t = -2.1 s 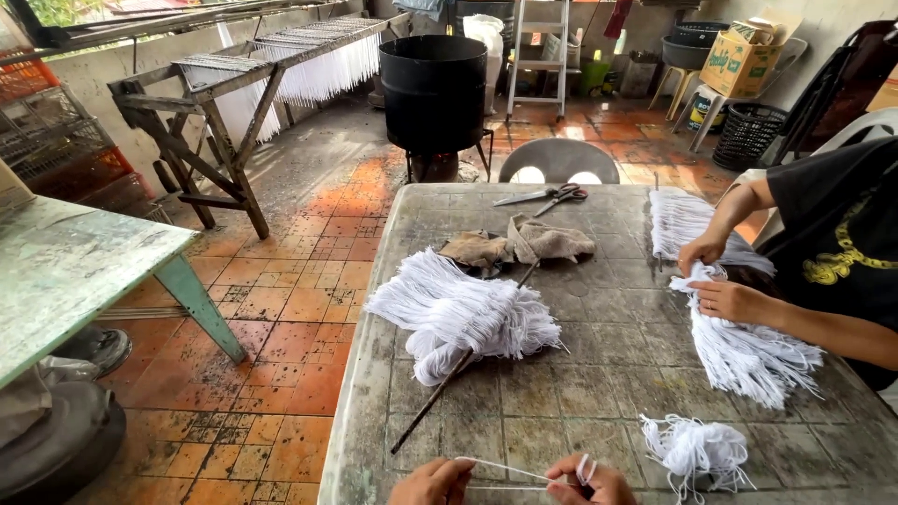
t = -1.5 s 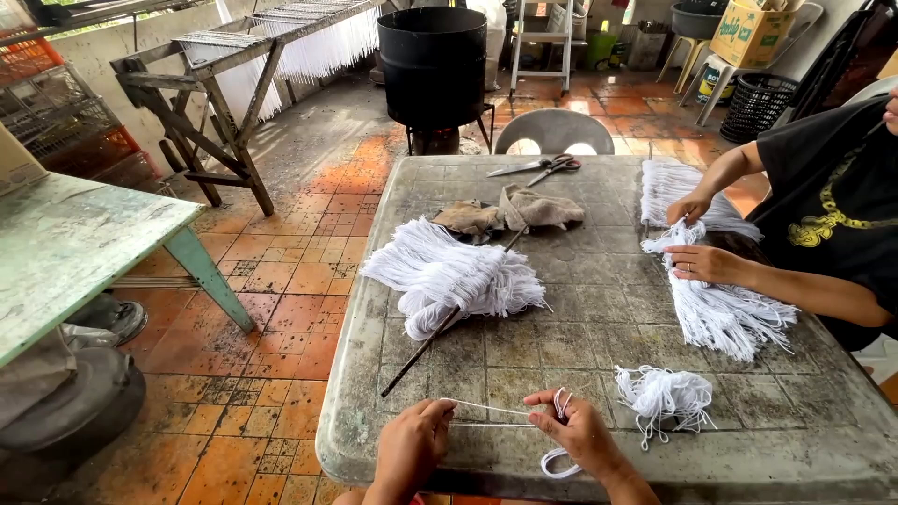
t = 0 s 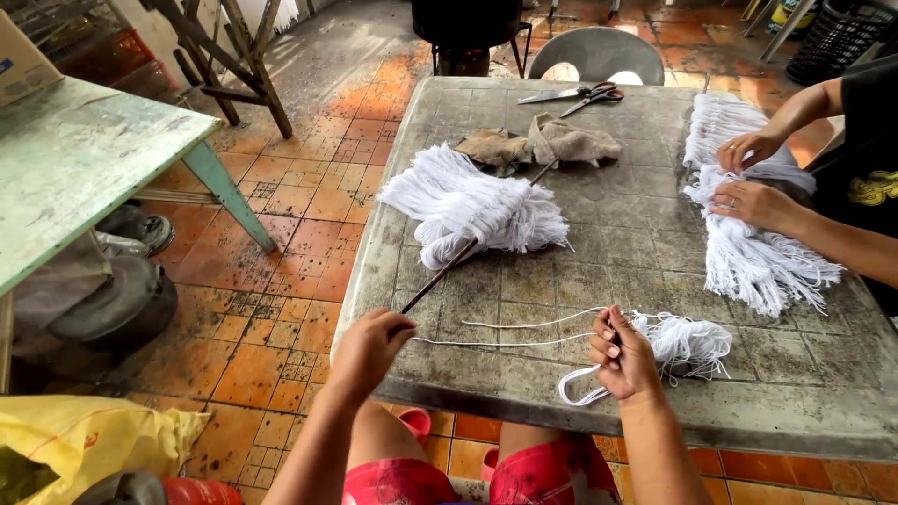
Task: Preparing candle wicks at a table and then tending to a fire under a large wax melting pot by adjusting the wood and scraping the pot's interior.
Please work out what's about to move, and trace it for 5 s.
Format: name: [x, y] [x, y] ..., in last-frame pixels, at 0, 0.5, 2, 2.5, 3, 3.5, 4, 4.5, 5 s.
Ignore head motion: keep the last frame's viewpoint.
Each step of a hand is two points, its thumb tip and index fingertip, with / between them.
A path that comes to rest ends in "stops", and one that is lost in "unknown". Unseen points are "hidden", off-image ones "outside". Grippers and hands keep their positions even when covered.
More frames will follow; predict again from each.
small tangled bundle of white wicks: [688, 344] [688, 344] [688, 344] [688, 344] [688, 344] [688, 344] [688, 344] [688, 344] [598, 328]
looped white wick strands: [582, 358] [583, 345] [553, 409] [535, 405] [528, 385] [534, 388] [535, 383] [644, 402] [650, 329]
left hand: [413, 332]/[413, 329] [451, 320]/[449, 321] [522, 399]/[526, 367] [527, 432]/[514, 423] [499, 366]/[491, 376] [502, 376]/[499, 376] [505, 371]/[508, 370] [503, 394]/[498, 398] [471, 371]/[470, 373]
right hand: [615, 308]/[603, 314] [619, 307]/[606, 311] [513, 395]/[529, 368] [508, 386]/[494, 394] [517, 381]/[522, 376] [513, 377]/[524, 369] [557, 359]/[547, 367] [748, 351]/[724, 313] [609, 337]/[616, 317]

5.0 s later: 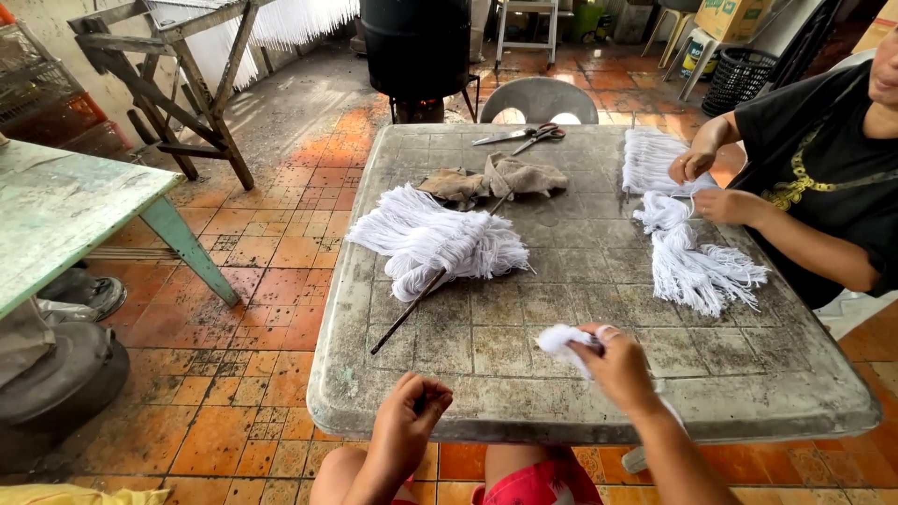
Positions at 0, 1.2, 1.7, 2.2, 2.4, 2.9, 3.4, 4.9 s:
small tangled bundle of white wicks: [565, 344] [605, 341] [621, 344] stops
looped white wick strands: [612, 339] [618, 392] [516, 400] [529, 388] [545, 389] [508, 402] [555, 390] [556, 397]
left hand: [449, 397]/[448, 399] [311, 354]/[314, 354] [481, 413]/[475, 406] unknown
right hand: [577, 351]/[581, 332] [603, 351]/[614, 301] [479, 416]/[485, 413] [521, 380]/[519, 391] [569, 358]/[564, 361] [483, 420]/[477, 427] [577, 353]/[571, 354] [584, 350]/[580, 346]

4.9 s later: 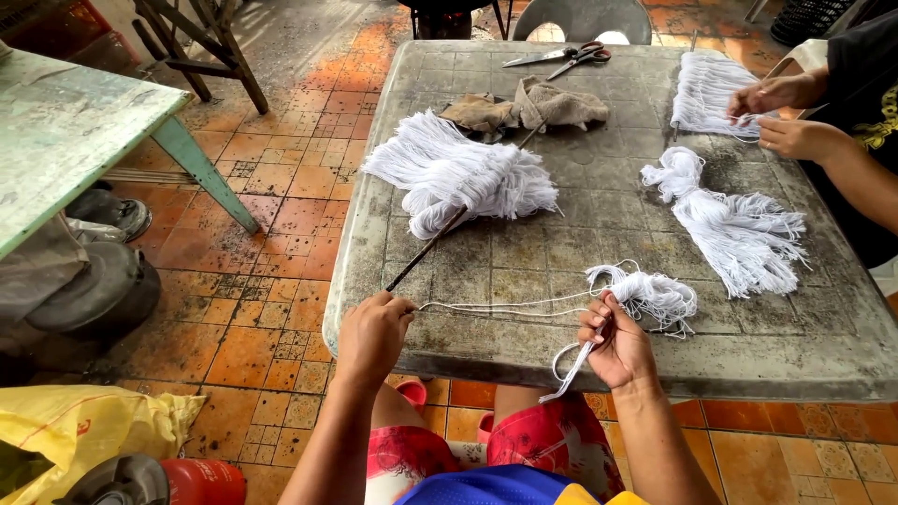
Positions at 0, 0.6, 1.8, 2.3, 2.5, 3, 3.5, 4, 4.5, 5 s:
small tangled bundle of white wicks: [652, 297] [652, 297] [652, 297] [652, 297] [652, 297] [652, 297] [652, 297] [652, 297] [652, 297] [557, 273]
looped white wick strands: [575, 344] [577, 350] hidden hidden [565, 344] [543, 348] [566, 345] [529, 381] [704, 375] [605, 339]
left hand: [411, 317]/[410, 312] [445, 351]/[440, 349] unknown

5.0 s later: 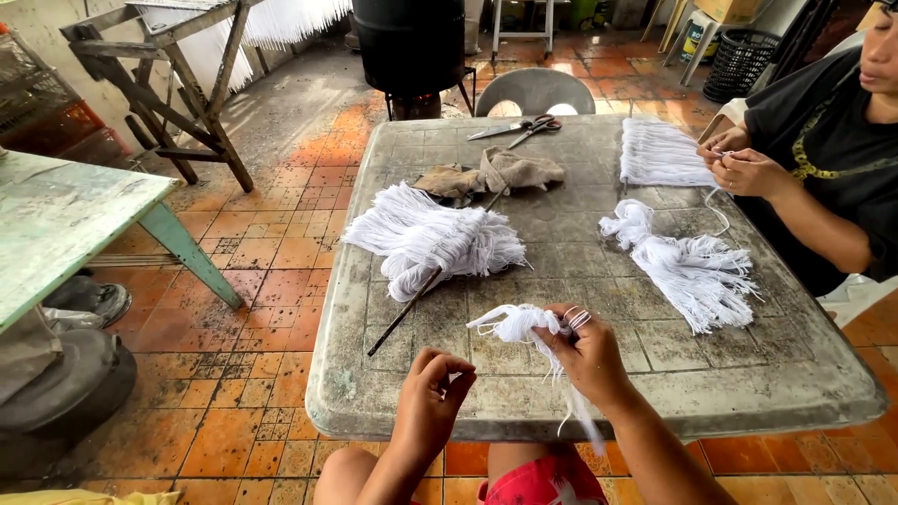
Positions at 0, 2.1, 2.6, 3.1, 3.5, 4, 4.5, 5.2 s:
metal rod strung with white wicks: [442, 236] [442, 236] [442, 236] [442, 236] [429, 243] [427, 224] [428, 236] [442, 236]
small tangled bundle of white wicks: [523, 325] hidden [543, 334] stops
looped white wick strands: [575, 386] hidden hidden hidden [521, 211] [583, 193] [545, 187] [491, 203]
left hand: [472, 376]/[472, 374] [455, 263]/[470, 235] [458, 255]/[457, 255] [485, 252]/[471, 241] [428, 306]/[412, 299] [372, 264]/[377, 265] [344, 268]/[347, 272] [362, 234]/[368, 236]

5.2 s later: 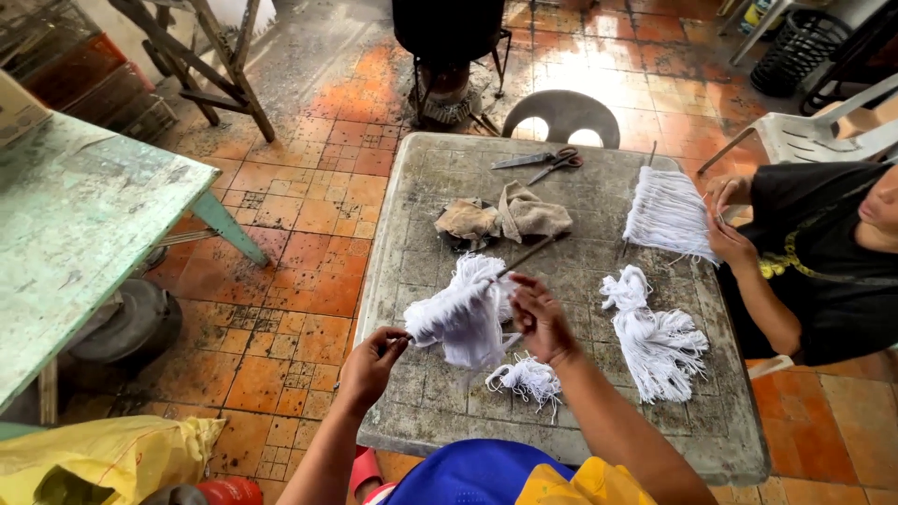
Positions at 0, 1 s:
metal rod strung with white wicks: [460, 311] [538, 330]
left hand: [403, 341]/[407, 336] [332, 406]/[329, 392]
right hand: [517, 294]/[514, 277] [513, 328]/[542, 296]

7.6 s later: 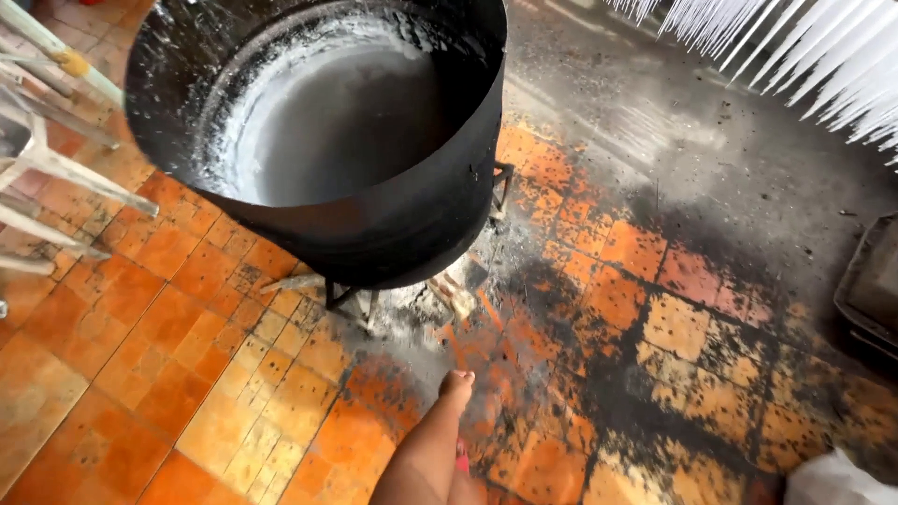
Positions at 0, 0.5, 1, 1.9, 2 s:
piece of firewood: [449, 290] [437, 288] [455, 297] [442, 352] [440, 348]
left hand: [480, 366]/[470, 369] [456, 294]/[440, 308] [477, 300]/[475, 301] [461, 379]/[447, 378] [459, 379]/[444, 377]

